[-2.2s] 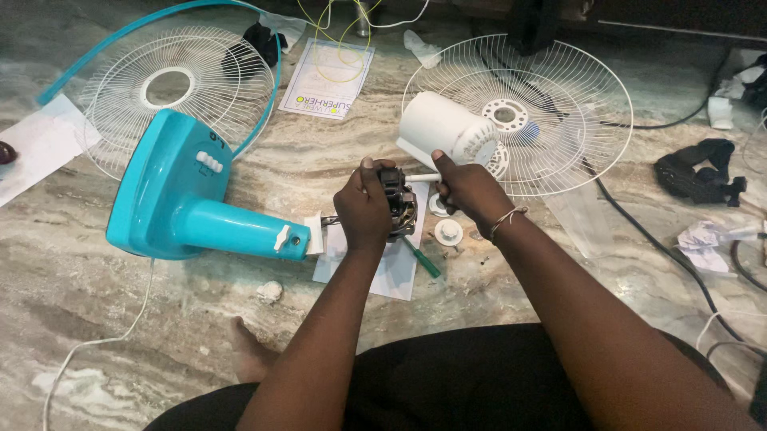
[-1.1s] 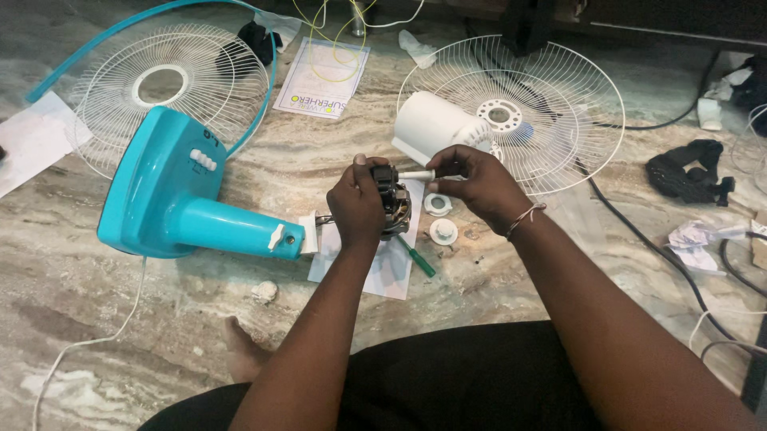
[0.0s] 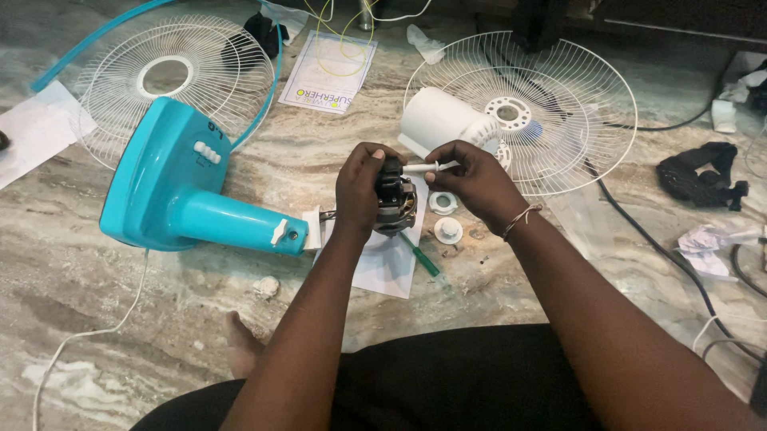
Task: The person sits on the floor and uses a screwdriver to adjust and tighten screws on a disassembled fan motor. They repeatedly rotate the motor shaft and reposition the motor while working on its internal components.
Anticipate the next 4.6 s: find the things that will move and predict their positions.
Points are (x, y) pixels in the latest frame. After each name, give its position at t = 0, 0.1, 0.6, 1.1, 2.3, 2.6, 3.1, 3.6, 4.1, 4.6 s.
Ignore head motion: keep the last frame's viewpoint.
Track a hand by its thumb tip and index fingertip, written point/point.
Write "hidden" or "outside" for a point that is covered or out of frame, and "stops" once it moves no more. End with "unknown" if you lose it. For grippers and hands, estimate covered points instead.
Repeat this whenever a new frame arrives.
metal fan motor with white knob: (393, 199) (393, 198) (391, 200) (391, 200) (390, 200) (391, 200) (392, 201) (395, 206) (397, 208) (407, 214)
left hand: (379, 152)/(393, 157) (380, 154)/(396, 155) (377, 158)/(395, 159) (373, 160)/(394, 160) (369, 165)/(394, 161) (370, 164)/(395, 162) (371, 167)/(395, 163) (372, 170)/(398, 164) (393, 159)/(403, 161) (407, 179)/(396, 174)
right hand: (426, 178)/(426, 163) (425, 178)/(427, 163) (428, 166)/(425, 165) (426, 180)/(425, 165) (426, 161)/(420, 182) (429, 170)/(423, 176) (430, 174)/(428, 164) (426, 163)/(433, 181) (426, 151)/(430, 188) (427, 170)/(431, 196)

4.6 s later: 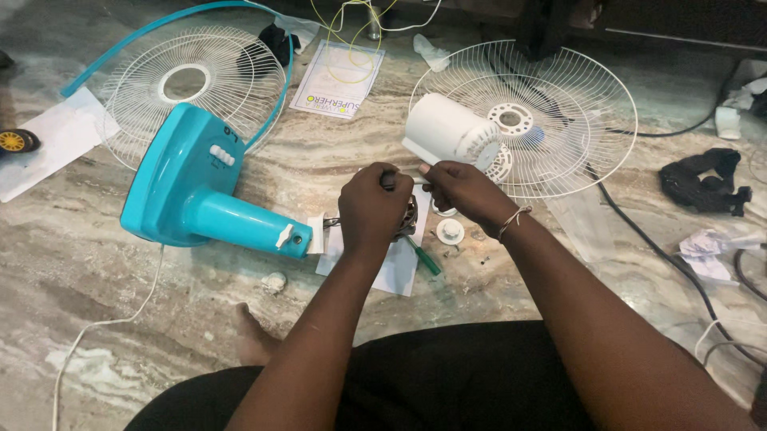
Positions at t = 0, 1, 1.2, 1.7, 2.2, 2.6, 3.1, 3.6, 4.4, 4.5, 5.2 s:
metal fan motor with white knob: (404, 211) (377, 212) (377, 207) (373, 212) stops
green-handled screwdriver: (424, 256) (424, 256) (424, 256) (424, 256) (424, 256) (424, 256) (424, 256) (424, 256) (392, 222) (400, 219) (407, 215)
left hand: (404, 177)/(394, 172) (389, 211)/(374, 194) (394, 224)/(364, 189) (400, 239)/(358, 204) (392, 250)/(360, 209) (390, 248)/(351, 205) (390, 249)/(354, 200) (388, 250)/(353, 202) (389, 242)/(345, 206) (389, 249)/(347, 206) (385, 249)/(339, 208)
right hand: (424, 169)/(429, 194) (408, 196)/(406, 204) (412, 209)/(408, 209) (411, 231)/(406, 234) (415, 238)/(409, 240) (417, 247)/(414, 238) (413, 241)/(415, 239) (414, 251)/(417, 237) (405, 234)/(408, 222) (417, 227)/(425, 219) (433, 224)/(433, 214)

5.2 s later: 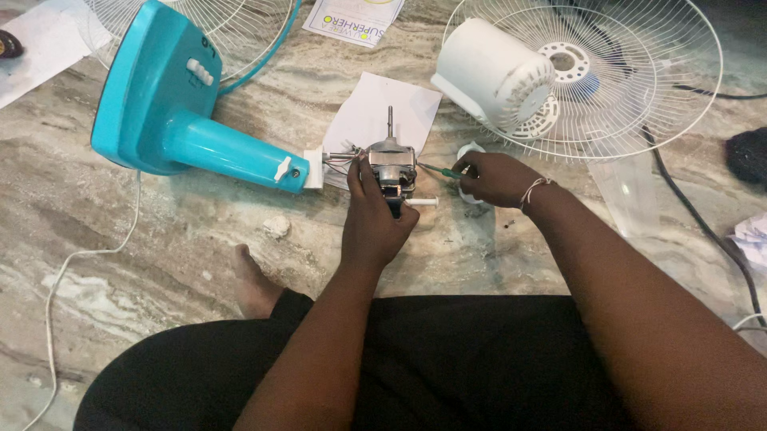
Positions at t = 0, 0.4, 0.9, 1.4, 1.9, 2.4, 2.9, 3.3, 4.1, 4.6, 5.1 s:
metal fan motor with white knob: (392, 169) (388, 167) (382, 162) (384, 162) (383, 161) (382, 160) (383, 162) (376, 162) stops
green-handled screwdriver: (445, 171) (411, 177) stops
left hand: (405, 208)/(359, 158) (401, 209)/(401, 160) (397, 200)/(393, 156) (400, 196)/(345, 165) (404, 191)/(353, 166) (404, 180)/(363, 184) (398, 183)/(354, 173) (392, 184)/(353, 175) (392, 177)/(357, 182) (388, 181)/(354, 178) (389, 184)/(356, 182)
right hand: (461, 185)/(461, 174) (450, 187)/(448, 175) (426, 193)/(435, 212) (418, 197)/(430, 209) (418, 194)/(423, 208) (413, 194)/(424, 212) (420, 202)/(421, 213) (410, 191)/(414, 214) (406, 175)/(416, 220) (414, 190)/(416, 220) (412, 191)/(419, 223)

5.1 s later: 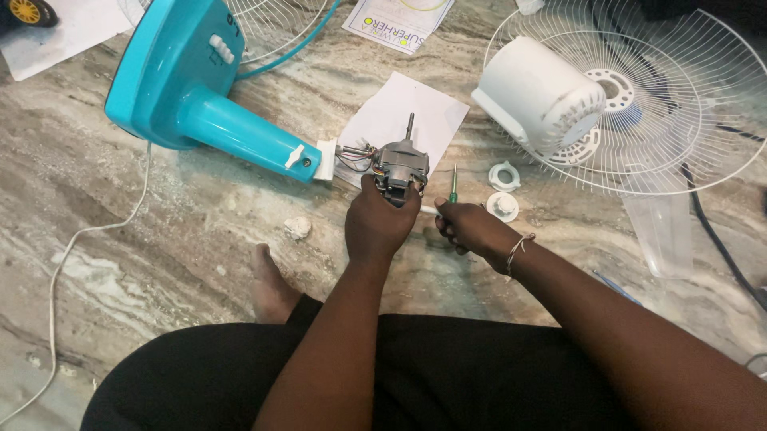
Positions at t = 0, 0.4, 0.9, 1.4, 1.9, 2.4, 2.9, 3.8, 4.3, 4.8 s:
left hand: (417, 191)/(382, 185) (414, 191)/(383, 187) (412, 195)/(379, 187) (412, 193)/(380, 191) (411, 195)/(378, 190) (411, 193)/(379, 188) (410, 192)/(377, 188) (423, 166)/(391, 194) (416, 167)/(383, 193) (435, 160)/(394, 186)
right hand: (439, 199)/(443, 232) (436, 202)/(438, 231) (440, 201)/(437, 227) (433, 211)/(438, 226) (431, 228)/(437, 211) (428, 207)/(434, 220) (432, 202)/(439, 223) (444, 204)/(452, 190) (437, 189)/(441, 205) (452, 165)/(452, 174)

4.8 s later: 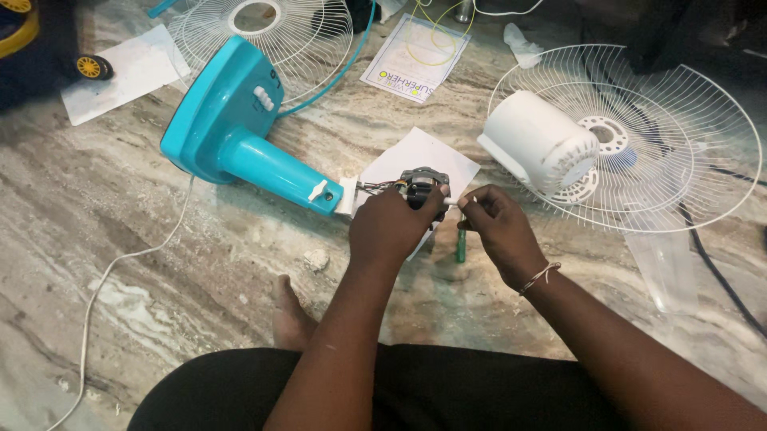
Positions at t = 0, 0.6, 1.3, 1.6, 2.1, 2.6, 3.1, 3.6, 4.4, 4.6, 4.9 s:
metal fan motor with white knob: (423, 193) (431, 188) (438, 188) (440, 189) (438, 198) (440, 200) (441, 198) (457, 216) (455, 219) (452, 217) (447, 219)
turquoise fan base: (236, 129) (236, 129) (236, 129) (236, 129) (236, 129) (236, 129) (236, 129) (256, 135) (253, 141) stops
left hand: (446, 194)/(407, 217) (451, 191)/(393, 150) (453, 186)/(444, 159) (451, 187)/(441, 160) (449, 191)/(451, 165) (448, 188)/(449, 164) (445, 184)/(447, 162) (440, 188)/(441, 170) (441, 184)/(443, 168) (443, 182)/(442, 169) (418, 161)/(436, 167)
right hand: (461, 199)/(461, 207) (487, 161)/(470, 191) (493, 160)/(487, 195) (494, 166)/(488, 198) (484, 166)/(478, 203) (477, 198)/(489, 177) (475, 188)/(479, 176) (464, 178)/(472, 183) (468, 156)/(474, 204) (475, 158)/(472, 199) (472, 161)/(471, 196)

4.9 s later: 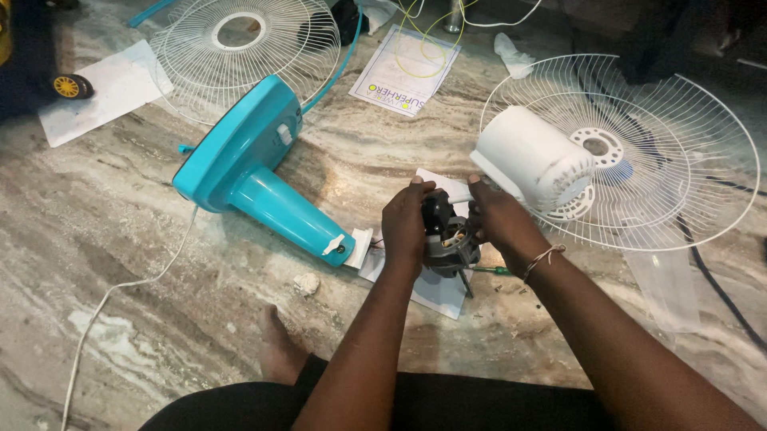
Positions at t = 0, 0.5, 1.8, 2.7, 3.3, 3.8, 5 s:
metal fan motor with white knob: (448, 236) (444, 239) (446, 240) (446, 241) (444, 237) (448, 241) (432, 263)
left hand: (419, 179)/(437, 184) (435, 183)/(444, 198) (434, 184)/(440, 200) (431, 181)/(442, 198) (430, 180)/(439, 198) (436, 183)/(444, 200) (376, 207)/(401, 228)
right hand: (472, 178)/(472, 212) (460, 196)/(450, 210) (462, 213)/(474, 206) (457, 224)/(453, 194) (458, 210)/(462, 188) (474, 198)/(466, 190) (493, 254)/(487, 251)

